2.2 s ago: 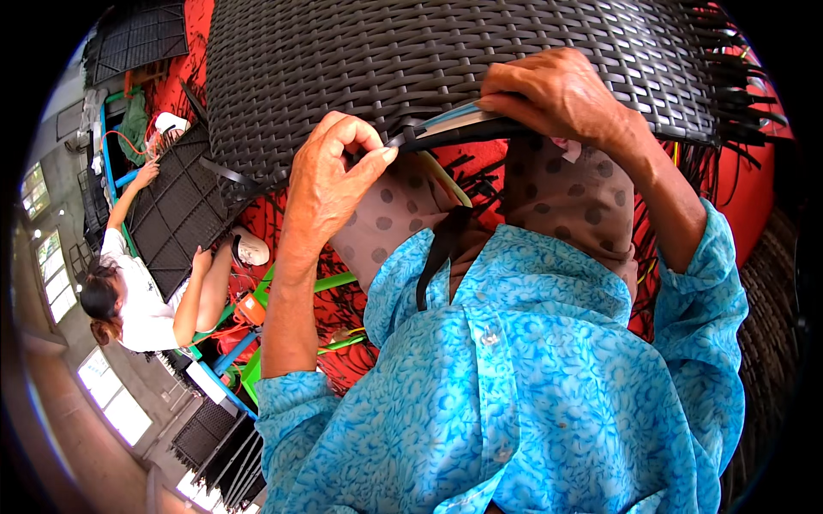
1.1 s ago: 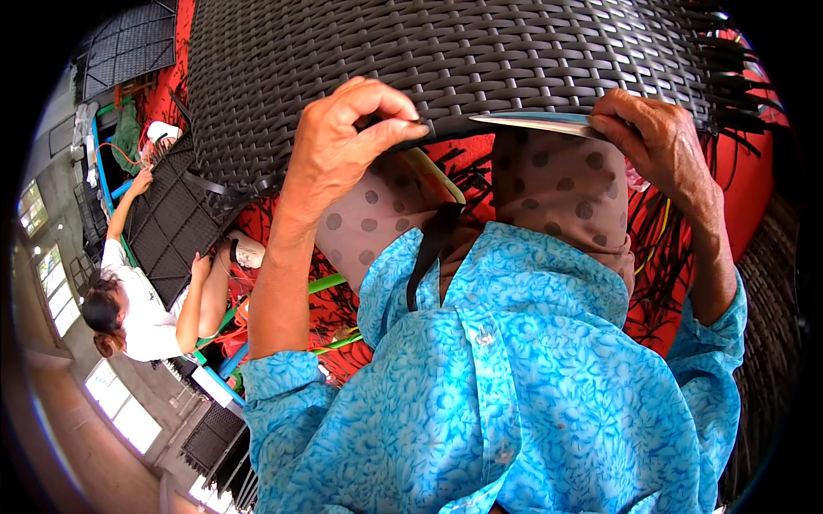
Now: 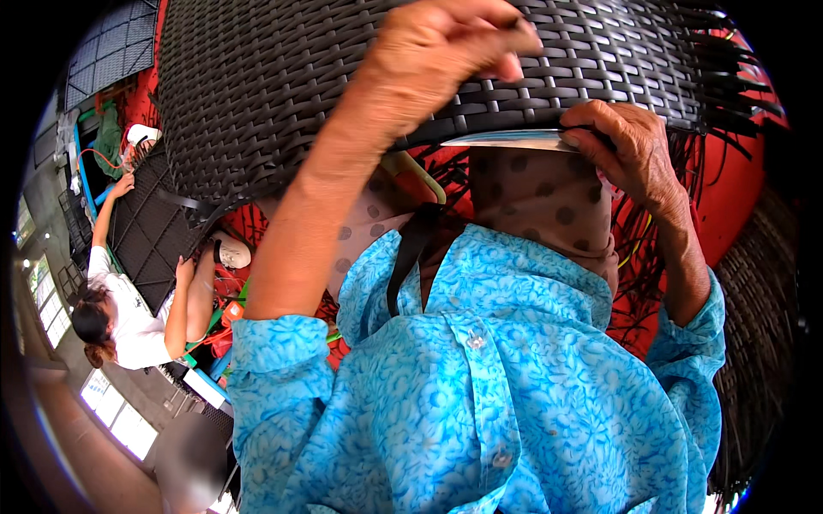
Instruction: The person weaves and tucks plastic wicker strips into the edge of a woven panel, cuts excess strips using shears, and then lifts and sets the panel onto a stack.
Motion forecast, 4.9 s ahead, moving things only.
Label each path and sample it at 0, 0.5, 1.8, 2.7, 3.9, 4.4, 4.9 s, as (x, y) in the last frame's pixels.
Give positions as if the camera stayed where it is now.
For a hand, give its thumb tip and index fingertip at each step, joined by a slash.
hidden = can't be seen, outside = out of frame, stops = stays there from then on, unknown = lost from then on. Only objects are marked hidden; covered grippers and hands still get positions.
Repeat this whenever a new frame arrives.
metal weaving tool with blue blade: (514, 139) (553, 151) (544, 161) (527, 170) (522, 139) (514, 154) (508, 149)
long dark plastic wicker strip: (517, 26) (341, 120) (425, 103) (393, 155) (405, 132) (430, 137) (410, 163)
dark woven wicker panel: (386, 64) (402, 50) (402, 50) (419, 48) (427, 49) stops
left hand: (531, 38)/(530, 30) (415, 119)/(406, 102) (414, 121)/(408, 107) (408, 148)/(406, 140) (414, 138)/(403, 123) (403, 125)/(403, 131) (403, 124)/(405, 113)
right hand: (565, 134)/(570, 120) (594, 185)/(577, 139) (596, 172)/(574, 145) (580, 192)/(562, 163) (587, 170)/(569, 141) (580, 188)/(564, 155) (587, 200)/(564, 148)

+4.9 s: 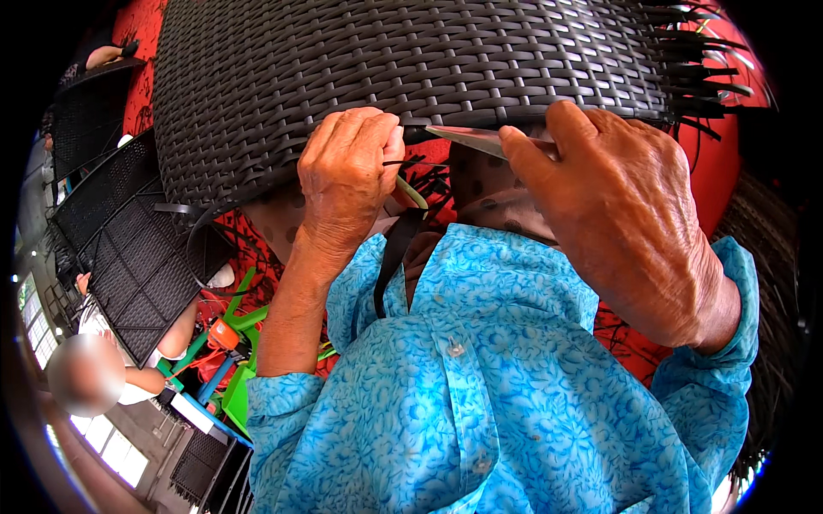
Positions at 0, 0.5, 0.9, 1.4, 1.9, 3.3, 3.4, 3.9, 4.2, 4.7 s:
metal weaving tool with blue blade: (489, 140) (480, 141) (471, 133) (472, 117) (464, 113) (482, 131) (484, 130) (464, 117) (434, 116) (430, 116)
long dark plastic wicker strip: (396, 162) (393, 160) (386, 158) (369, 109) (363, 103) (365, 95) (362, 94) (358, 93) (359, 87) (356, 101)
left hand: (390, 126)/(391, 115) (391, 127)/(392, 118) (389, 125)/(388, 120) (379, 117)/(382, 109) (384, 123)/(391, 115) (388, 117)/(393, 110) (390, 117)/(392, 111) (385, 121)/(390, 116) (383, 119)/(385, 116) (348, 154)/(344, 102)
right hand: (565, 183)/(540, 136) (551, 186)/(528, 140) (538, 159)/(517, 131) (537, 129)/(503, 113) (526, 108)/(494, 98) (563, 170)/(516, 130) (557, 162)/(511, 130) (530, 118)/(495, 108) (501, 109)/(461, 103) (484, 110)/(465, 96)

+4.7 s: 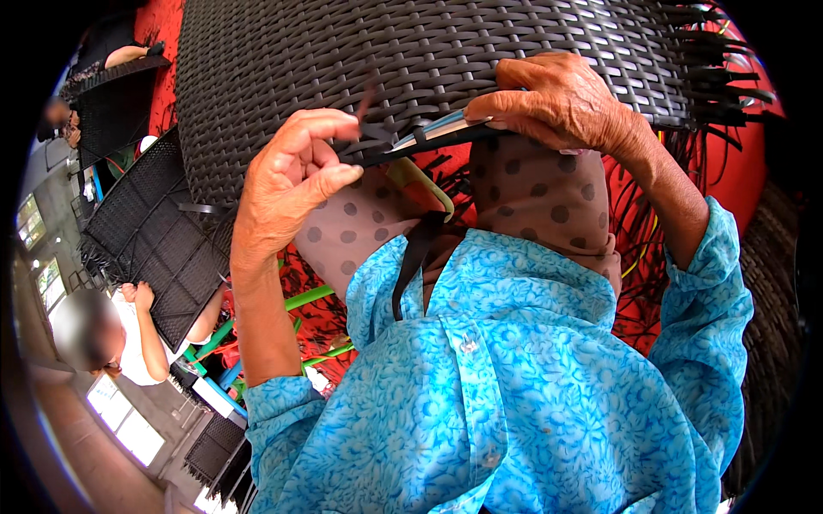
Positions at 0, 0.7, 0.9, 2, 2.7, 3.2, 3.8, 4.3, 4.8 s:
metal weaving tool with blue blade: (446, 125) (446, 123) (446, 122) (529, 122) (514, 117) (529, 60) (795, 272) (628, 136) (525, 112)
long dark plastic wicker strip: (368, 116) (393, 150) (373, 154) (206, 205) (519, 94) (403, 151) (662, 166) (458, 133) (249, 229)
dark woven wicker panel: (431, 58) (445, 51) (449, 47) (452, 56) (337, 76) (389, 66) (415, 53) (391, 50) (344, 55)
left hand: (365, 164)/(360, 113) (373, 158)/(358, 175) (354, 161)/(343, 176) (413, 139)/(406, 98) (507, 88)/(501, 86) (239, 144)/(235, 130) (236, 146)/(231, 130) (188, 174)/(192, 156) (210, 245)/(202, 228)
right hand: (500, 118)/(480, 105) (497, 117)/(479, 107) (497, 117)/(480, 105) (585, 137)/(571, 104) (478, 138)/(466, 120) (533, 78)/(523, 112) (793, 243)/(783, 230) (594, 149)/(594, 123) (558, 129)/(552, 113)

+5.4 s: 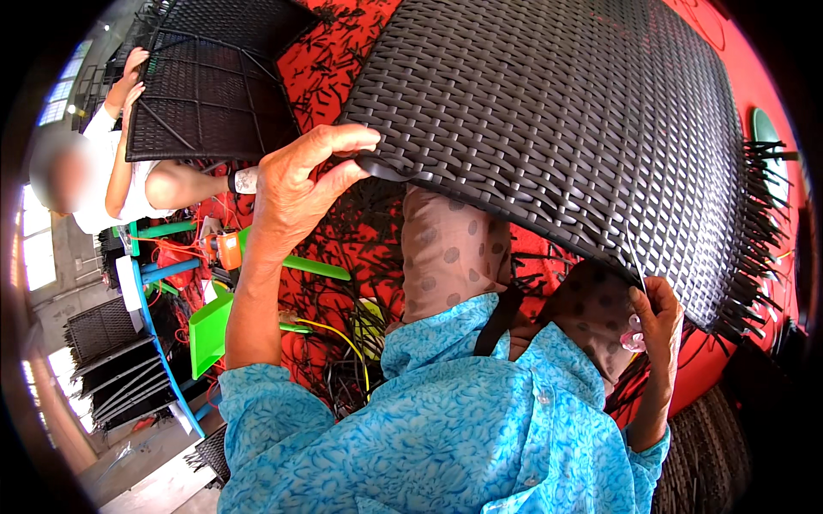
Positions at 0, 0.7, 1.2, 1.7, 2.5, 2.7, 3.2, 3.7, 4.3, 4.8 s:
metal weaving tool with blue blade: (638, 267) (641, 257) (645, 254) (718, 329) (677, 330) (672, 328) (689, 331) (708, 357) (679, 352) (622, 185)
long dark plastic wicker strip: (379, 167) (374, 170) (387, 164) (656, 301) (643, 288) (640, 285) (636, 301) (667, 335) (636, 302) hidden
dark woven wicker panel: (559, 116) (569, 111) (574, 112) (574, 121) (560, 121) (553, 116) (558, 140) (547, 141) (576, 150) (560, 138)
left hand: (363, 163)/(369, 134) (349, 176)/(350, 169) (355, 68)/(384, 109) (372, 84)/(396, 122) (365, 161)/(337, 148) (366, 155)/(369, 147) (353, 115)/(353, 102) (314, 91)/(280, 98) (531, 233)/(561, 208) (532, 147)/(524, 90)
right hand: (633, 286)/(640, 288) (638, 280)/(642, 285) (640, 277)/(644, 292) (694, 331)/(691, 337) (669, 325)/(664, 327) (657, 324)/(651, 330) (664, 333)/(658, 341) (684, 358)/(681, 361) (673, 352)/(676, 341) (640, 201)/(646, 173)

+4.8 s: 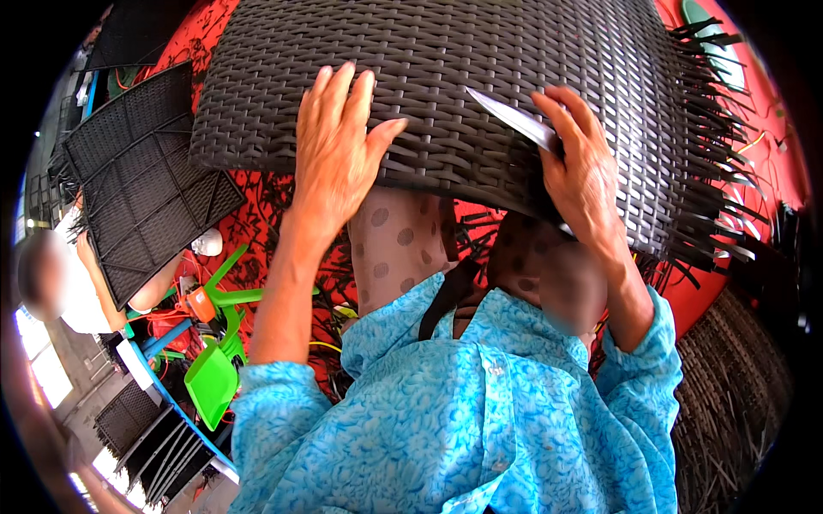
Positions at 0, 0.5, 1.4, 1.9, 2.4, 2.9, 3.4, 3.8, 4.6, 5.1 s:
metal weaving tool with blue blade: (521, 122) (525, 92) (534, 199) (537, 199) (533, 196) (537, 197) (532, 197) (532, 194) (556, 205) (669, 262)
long dark plastic wicker strip: hidden hidden (580, 230) (580, 230) (580, 230) (580, 230) (580, 230) (580, 230) (580, 230) (607, 226)
dark woven wicker panel: (450, 96) (454, 83) (464, 103) (479, 101) (477, 94) (477, 92) (484, 68) (503, 51) (513, 91) (551, 120)
left hand: (402, 122)/(374, 69) (454, 106)/(440, 44) (528, 96)/(518, 47) (536, 128)/(525, 65) (534, 140)/(521, 75) (468, 108)/(459, 54) (428, 196)/(400, 113) (476, 130)/(453, 67) (526, 75)/(519, 41) (592, 223)/(593, 200)
right hand: (549, 132)/(544, 100) (554, 104)/(545, 68) (496, 186)/(484, 219) (485, 186)/(482, 230) (491, 183)/(484, 225) (488, 177)/(489, 218) (486, 182)/(485, 225) (480, 185)/(479, 224) (529, 202)/(492, 211) (650, 240)/(639, 215)

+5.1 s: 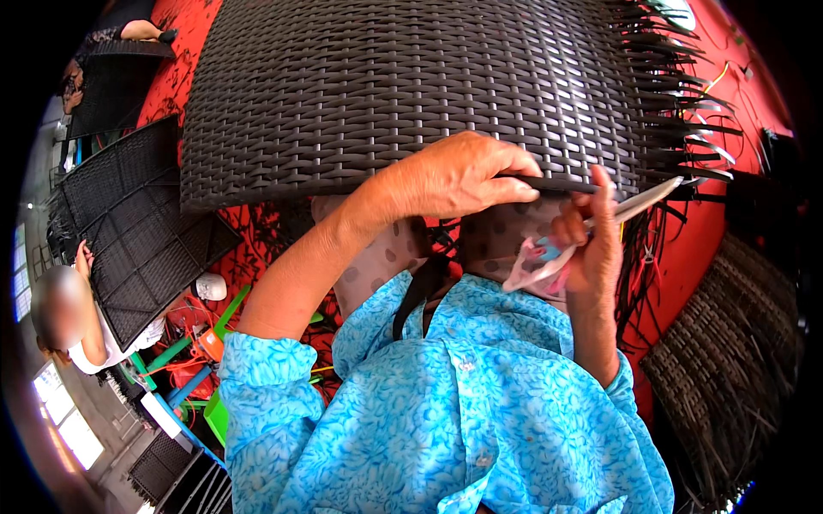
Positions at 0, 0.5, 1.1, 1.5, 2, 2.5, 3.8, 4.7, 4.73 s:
metal weaving tool with blue blade: (637, 204) (721, 268) (699, 239) (615, 209) (508, 210) (514, 194) (488, 187) (452, 173) (451, 171)
long dark plastic wicker strip: (559, 185) (497, 100) (539, 34) (463, 170) (257, 192) (495, 194) (467, 168) (453, 151) (452, 148)
dark woven wicker panel: (431, 90) (431, 90) (431, 90) (431, 90) (431, 90) (431, 90) (408, 106) stops
left hand: (531, 183)/(529, 160) (270, 73)/(287, 100) (610, 295)/(647, 180) (411, 169)/(418, 154) (90, 236)/(92, 229) (443, 232)/(463, 203) (415, 172)/(398, 167) (406, 166)/(395, 158) (405, 165)/(394, 157)
right hand: (609, 186)/(592, 165) (721, 245)/(715, 234) (631, 225)/(612, 203) (582, 244)/(574, 220) (551, 233)/(532, 201) (552, 222)/(527, 193) (533, 242)/(524, 197) (493, 175)/(482, 159) (492, 177)/(480, 156)

